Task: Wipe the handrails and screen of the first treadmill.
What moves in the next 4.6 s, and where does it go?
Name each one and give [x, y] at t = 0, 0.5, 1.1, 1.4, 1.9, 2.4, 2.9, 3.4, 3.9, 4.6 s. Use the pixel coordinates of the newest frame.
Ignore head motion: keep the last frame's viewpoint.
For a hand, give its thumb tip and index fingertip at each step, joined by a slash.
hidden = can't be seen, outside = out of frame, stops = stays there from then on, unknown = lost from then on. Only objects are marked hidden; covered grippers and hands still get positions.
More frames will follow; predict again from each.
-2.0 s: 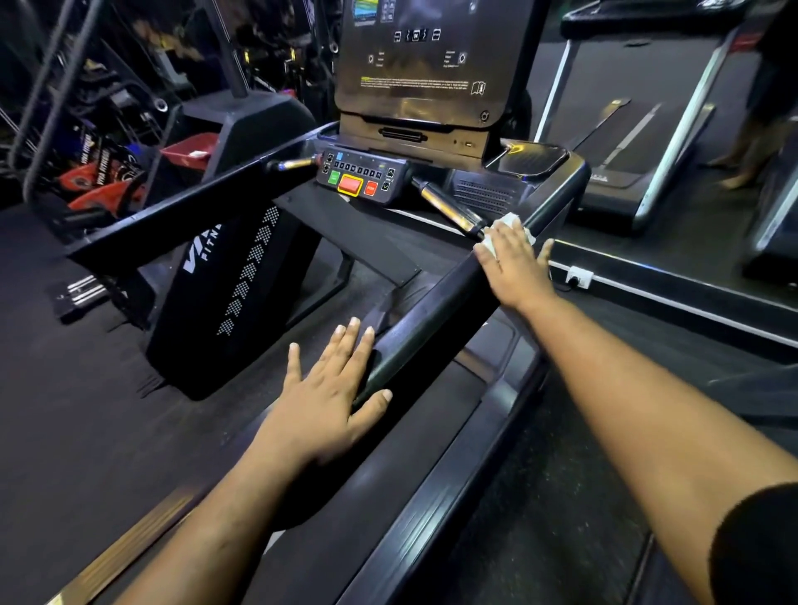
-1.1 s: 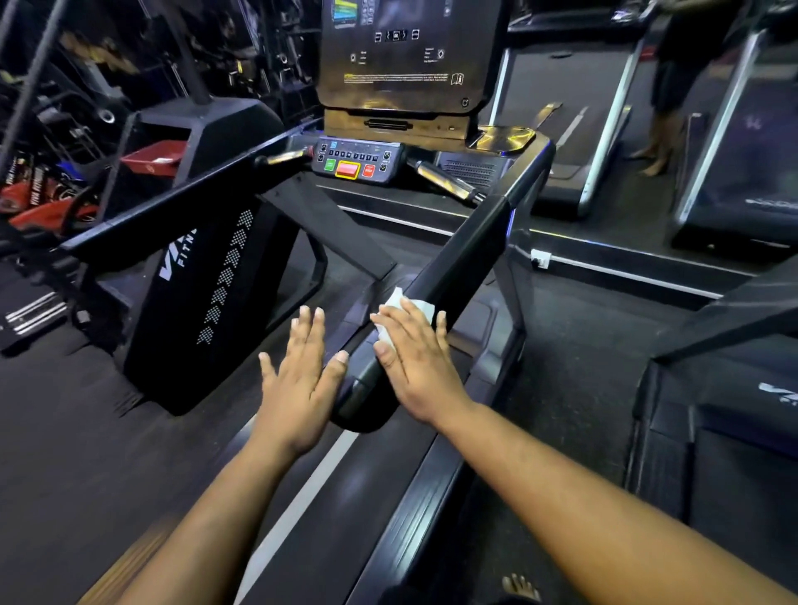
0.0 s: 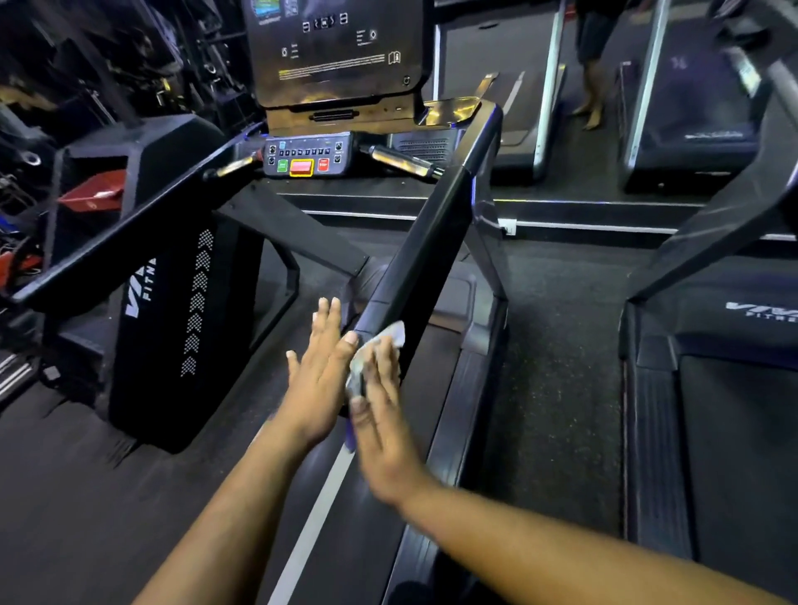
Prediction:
white cleaning wipe: [373, 354] [396, 352] [428, 287] [448, 223] [456, 188] [353, 341] [204, 462] [156, 384] [99, 238] [72, 203]
left hand: [350, 337]/[341, 297] [372, 342]/[358, 296] [400, 319]/[368, 281] [402, 320]/[367, 283] [392, 320]/[356, 282] [307, 395]/[286, 353] [202, 479]/[227, 471] [133, 367]/[146, 367] [105, 232]/[107, 224] [30, 180]/[94, 210]
right hand: [357, 392]/[373, 348] [383, 360]/[408, 331] [425, 283]/[443, 267] [438, 220]/[455, 214] [437, 197]/[448, 181] [340, 368]/[324, 351] [217, 436]/[190, 442] [154, 389]/[174, 379] [199, 280]/[187, 263] [72, 179]/[76, 189]

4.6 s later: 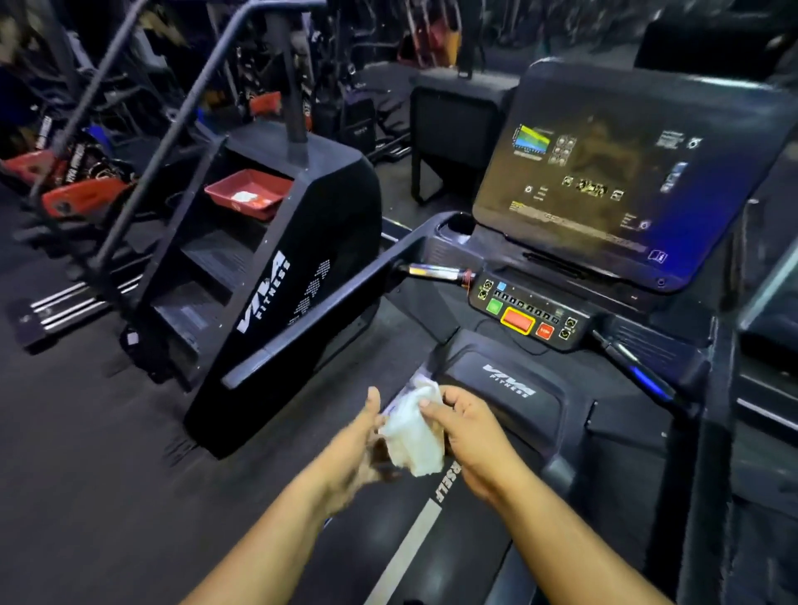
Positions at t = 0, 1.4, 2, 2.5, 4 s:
white cleaning wipe: [413, 427] [515, 223] [565, 193] [574, 155] [753, 89]
left hand: [379, 388]/[419, 427] [501, 205]/[511, 201] [558, 181]/[564, 162] [574, 142]/[587, 125] [593, 127]/[597, 86]
right hand: [421, 403]/[414, 406] [542, 228]/[532, 207] [589, 192]/[593, 180] [578, 151]/[582, 152] [676, 121]/[754, 87]

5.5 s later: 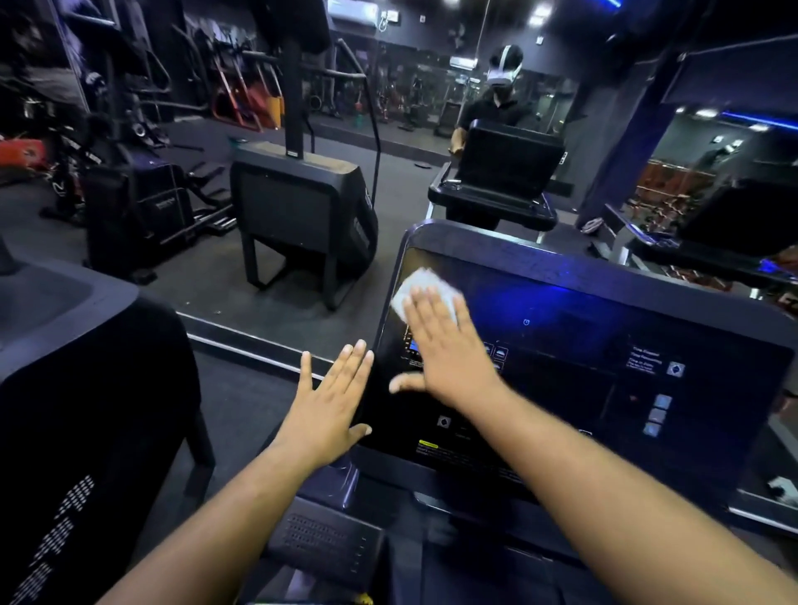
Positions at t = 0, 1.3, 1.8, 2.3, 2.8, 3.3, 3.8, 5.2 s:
white cleaning wipe: [424, 297] [433, 385] [393, 357] [488, 497] [492, 480] [529, 324] [487, 314] [701, 348]
left hand: [366, 434]/[362, 354] [360, 428]/[366, 363] [335, 430]/[341, 371] [368, 455]/[375, 397] [397, 444]/[402, 389] [408, 404]/[409, 348] [399, 403]/[400, 349] [459, 392]/[458, 336]
right hand: [391, 389]/[413, 304] [402, 482]/[426, 390] [360, 449]/[385, 360] [497, 601]/[481, 499] [484, 580]/[483, 484] [467, 399]/[515, 321] [457, 397]/[477, 314] [600, 354]/[684, 341]

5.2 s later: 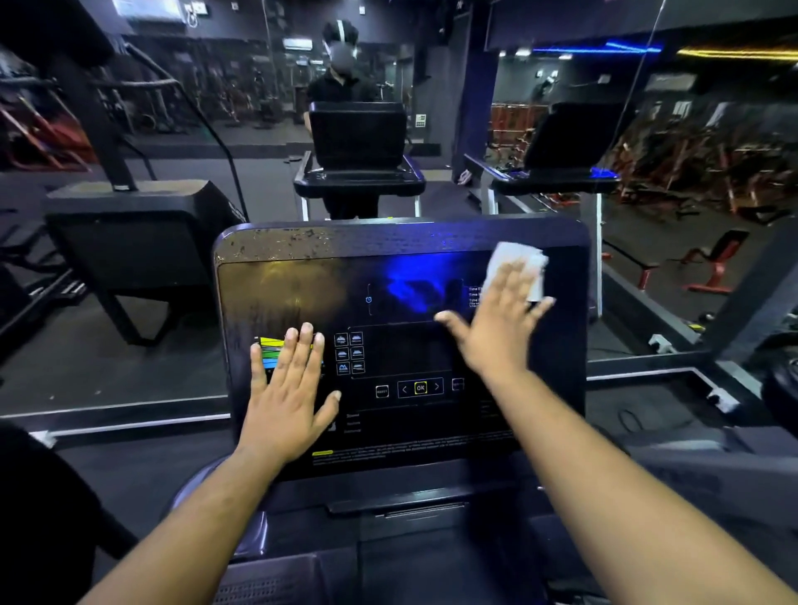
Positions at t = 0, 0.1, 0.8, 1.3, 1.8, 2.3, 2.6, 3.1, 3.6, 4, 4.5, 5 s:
white cleaning wipe: [516, 271] [438, 280] [567, 331] [343, 374] [576, 372] [351, 417] [422, 441] [573, 349] [541, 230] [380, 238] [256, 352] [314, 345]
left hand: [331, 390]/[311, 336] [331, 391]/[310, 337] [331, 391]/[311, 337] [307, 416]/[295, 362] [355, 434]/[342, 380] [312, 453]/[299, 403] [350, 462]/[334, 409] [455, 410]/[443, 356] [463, 377]/[440, 324] [371, 397]/[333, 348] [248, 455]/[217, 412] [267, 444]/[248, 394]
right hand: [438, 307]/[508, 268] [366, 346]/[429, 275] [491, 356]/[561, 325] [330, 464]/[338, 370] [508, 416]/[575, 368] [322, 509]/[349, 411] [420, 524]/[414, 438] [517, 402]/[562, 344] [480, 303]/[530, 227] [348, 330]/[366, 235] [262, 454]/[250, 356] [331, 428]/[309, 347]

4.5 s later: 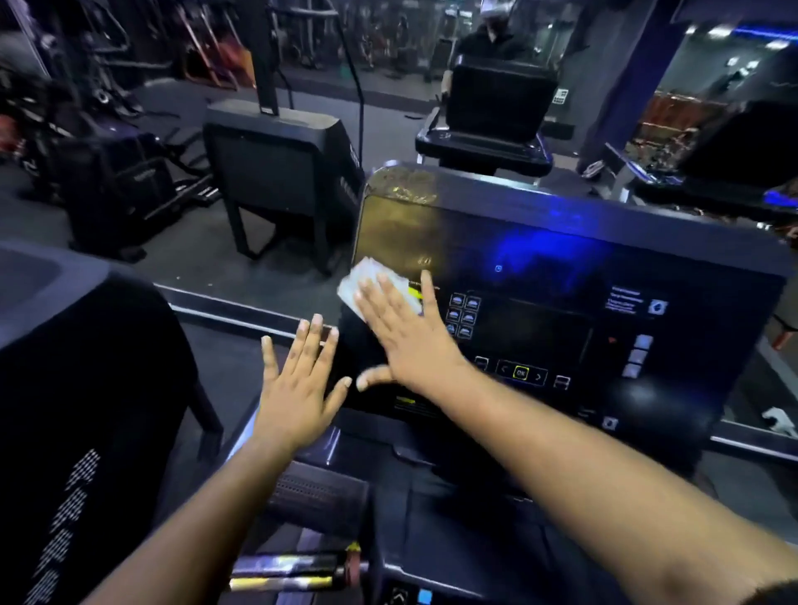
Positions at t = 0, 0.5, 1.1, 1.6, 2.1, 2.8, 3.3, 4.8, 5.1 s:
white cleaning wipe: [375, 288] [428, 297] [446, 411] [509, 352] [587, 255] [561, 372] [532, 296] [468, 466] [579, 497]
left hand: [343, 377]/[327, 331] [362, 374]/[357, 323] [398, 378]/[395, 324] [427, 381]/[421, 323] [453, 382]/[446, 322] [488, 390]/[487, 330] [490, 382]/[489, 320] [439, 464]/[441, 407] [437, 476]/[440, 418]
right hand: [358, 381]/[368, 290] [424, 380]/[422, 299] [472, 494]/[447, 406] [475, 444]/[501, 353] [540, 343]/[570, 261] [548, 456]/[554, 372] [487, 379]/[525, 298] [461, 503]/[466, 460] [588, 536]/[577, 492]

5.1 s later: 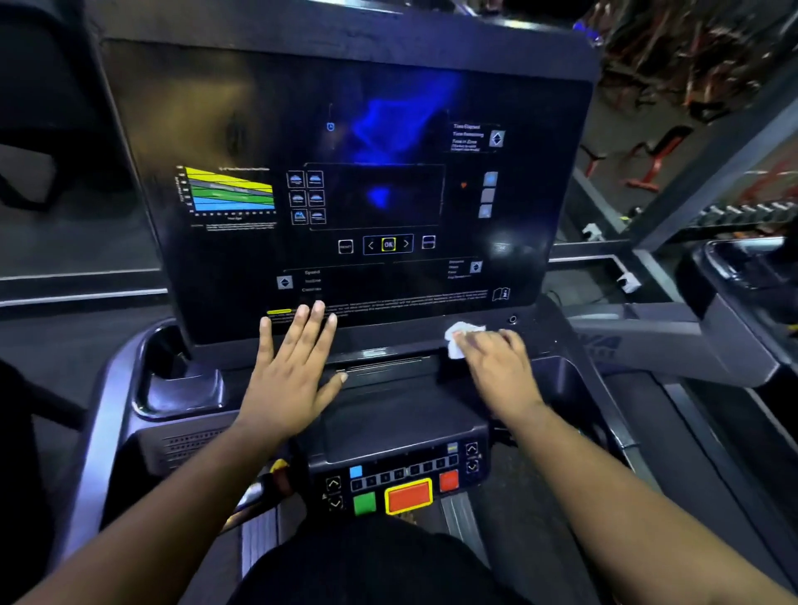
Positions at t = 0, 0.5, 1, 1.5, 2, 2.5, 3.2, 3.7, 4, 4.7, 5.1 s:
white cleaning wipe: [465, 338] [417, 378] [311, 410] [293, 419] [433, 396] [346, 439] [454, 401] [354, 496] [343, 473] [357, 481] [482, 458]
left hand: [339, 370]/[325, 316] [362, 409]/[346, 351] [311, 485]/[287, 421] [306, 489]/[283, 420] [316, 479]/[294, 420] [314, 481]/[295, 421] [315, 481]/[297, 419] [307, 483]/[295, 422] [310, 488]/[298, 423] stops
right hand: [477, 364]/[463, 334] [442, 402]/[420, 371] [279, 489]/[304, 405] [249, 511]/[288, 416] [391, 443]/[427, 387] [315, 539]/[336, 429] [399, 441]/[440, 390] [329, 593]/[349, 489] [298, 582]/[339, 473] [318, 593]/[350, 481] [413, 513]/[480, 456]

